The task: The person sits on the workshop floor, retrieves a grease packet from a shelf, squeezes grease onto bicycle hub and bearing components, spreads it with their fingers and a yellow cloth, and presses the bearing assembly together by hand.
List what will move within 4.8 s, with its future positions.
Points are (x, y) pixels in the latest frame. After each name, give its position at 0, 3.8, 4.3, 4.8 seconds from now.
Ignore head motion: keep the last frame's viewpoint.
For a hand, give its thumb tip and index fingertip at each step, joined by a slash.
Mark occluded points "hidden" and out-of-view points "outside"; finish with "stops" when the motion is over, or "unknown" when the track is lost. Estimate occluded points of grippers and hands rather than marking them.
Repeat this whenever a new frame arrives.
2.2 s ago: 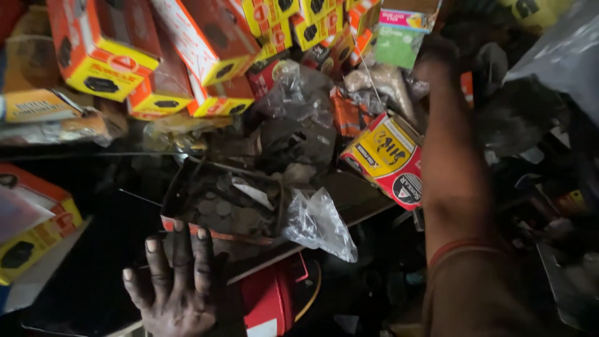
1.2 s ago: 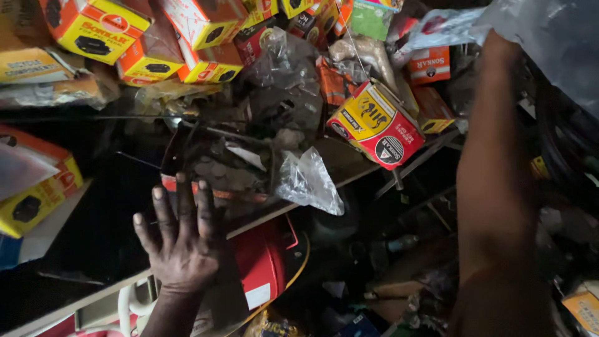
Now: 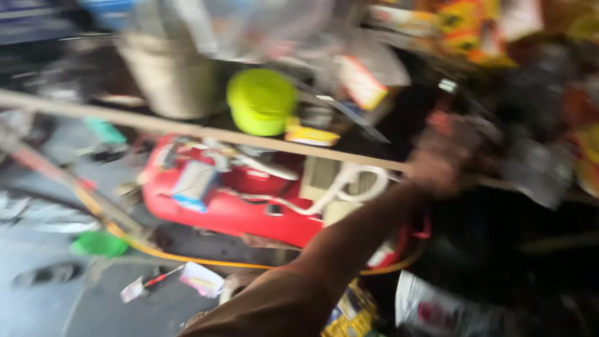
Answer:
right hand: (467, 287)/(497, 273) outside outside outside

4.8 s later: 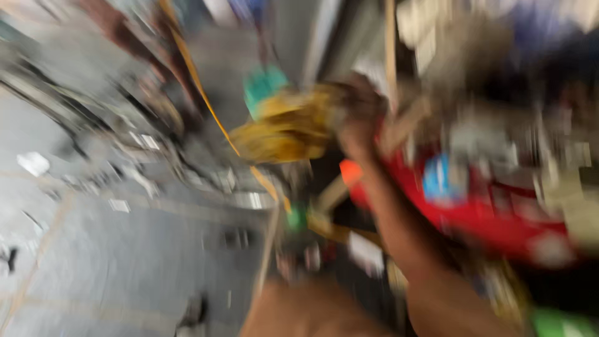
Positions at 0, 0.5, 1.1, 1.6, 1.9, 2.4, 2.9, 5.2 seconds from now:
crumpled yellow cloth: (285, 126) (250, 264) (267, 205) (249, 211) (236, 213) (216, 216) (202, 225) hidden
left hand: (215, 326)/(225, 327) (206, 289)/(212, 291) (243, 204)/(255, 214) (247, 211)/(253, 210) (209, 213)/(213, 210) (221, 226)/(223, 224) (199, 235)/(206, 229) unknown
right hand: (342, 97)/(336, 88) (275, 269)/(277, 262) (250, 236)/(249, 235) (271, 262)/(272, 259) outside (201, 336)/(202, 333) outside (385, 169)/(404, 165)

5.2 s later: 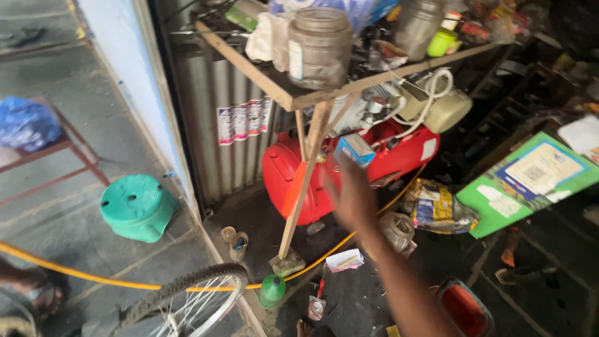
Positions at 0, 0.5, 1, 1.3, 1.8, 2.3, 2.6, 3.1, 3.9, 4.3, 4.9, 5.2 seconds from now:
grimy plastic jar: (319, 49) (311, 124) (304, 190) outside outside outside outside outside outside outside outside outside

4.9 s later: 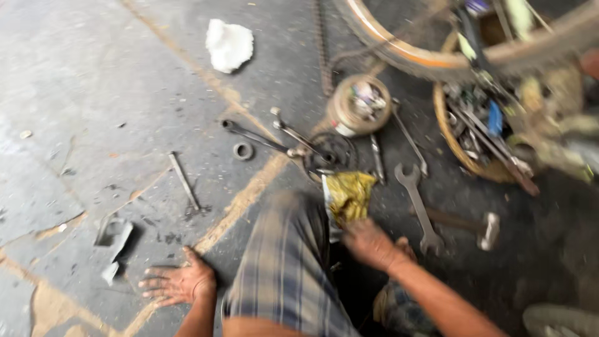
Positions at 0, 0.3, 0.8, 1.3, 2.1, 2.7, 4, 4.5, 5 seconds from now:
white packet with red logo: (332, 220) (332, 220) (332, 220) (332, 220) (332, 220) (332, 220) (337, 191) (418, 216) (443, 231)
large open-ended wrench: (418, 209) (418, 209) (409, 196) (421, 211) (417, 201) (409, 209) (419, 242) stops
left hand: (185, 239)/(138, 269) (181, 233)/(134, 263) (213, 231)/(167, 222) (217, 230)/(173, 213) (256, 152)/(228, 128) (252, 153)/(229, 129) (247, 146)/(224, 126) (354, 180)/(364, 135) (426, 226)/(431, 221)
right hand: (350, 241)/(346, 237) (344, 251)/(342, 247) (413, 196)/(423, 199) unknown

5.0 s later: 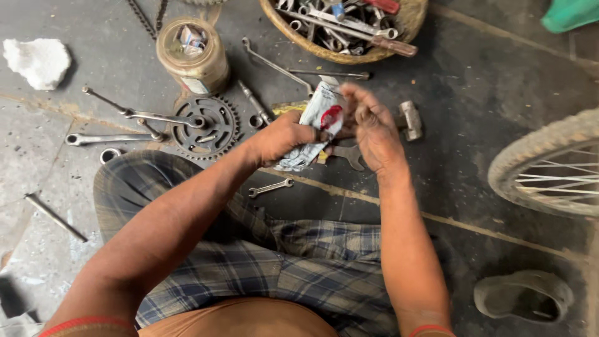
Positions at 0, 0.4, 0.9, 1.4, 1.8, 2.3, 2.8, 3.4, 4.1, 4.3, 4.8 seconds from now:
white packet with red logo: (316, 124) (325, 119) (268, 86) (243, 61) (281, 77) (266, 78) (273, 85) (271, 81) (282, 95) (255, 93) (286, 99)
crumpled yellow cloth: (290, 110) (290, 110) (307, 125) (315, 135) stops
small silver spanner: (271, 188) (271, 188) (271, 188) (266, 174) (293, 119) hidden hidden (382, 193) stops
left hand: (322, 138)/(333, 134) (328, 124)/(333, 126) (264, 64)/(272, 60) (229, 39)/(255, 39) (287, 73)/(286, 68) (267, 64)/(274, 61) (274, 73)/(280, 67) (272, 70)/(279, 64) (284, 73)/(291, 78) (264, 55)/(279, 68) (296, 83)/(295, 69)
right hand: (365, 106)/(350, 94) (356, 100)/(358, 97) (317, 153)/(320, 146) (277, 183)/(278, 176) (310, 126)/(309, 121) (319, 115)/(324, 115) (306, 121)/(309, 118) (311, 115)/(312, 118) (280, 136)/(289, 120) (267, 139)/(281, 133) (295, 120)/(305, 118)

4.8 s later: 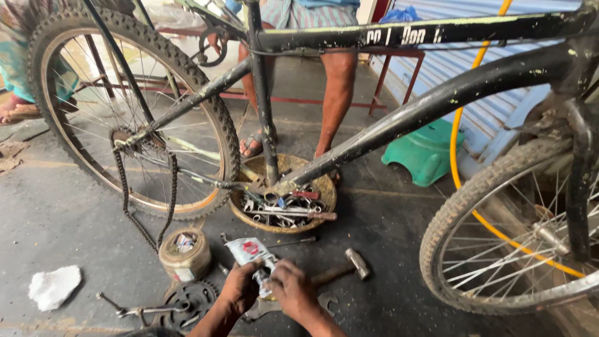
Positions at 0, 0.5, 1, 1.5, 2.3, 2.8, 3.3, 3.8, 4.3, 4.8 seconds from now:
white packet with red logo: (255, 260) (243, 250) (257, 253) (266, 258) (261, 261) (263, 255) (261, 254) (257, 252) (272, 257) (265, 258)
black steel axle: hidden hidden hidden hidden hidden (288, 270) (296, 273) (341, 271) (303, 321) (307, 330)
left hand: (262, 252)/(260, 243) (257, 253)/(251, 233) (267, 266)/(254, 243) (269, 266)/(265, 252) (247, 259)/(255, 251) (239, 249)/(256, 248) (249, 249)/(263, 249) (230, 245)/(243, 243) (269, 258)/(272, 256) (254, 252)/(267, 250)
right hand: (267, 282)/(274, 278) (315, 292)/(308, 283) (308, 269)/(308, 264) (315, 271)/(314, 266) (275, 299)/(283, 289) (293, 279)/(303, 265) (290, 286)/(289, 274) (353, 250)/(340, 259) (297, 276)/(285, 285) (294, 282)/(281, 284)

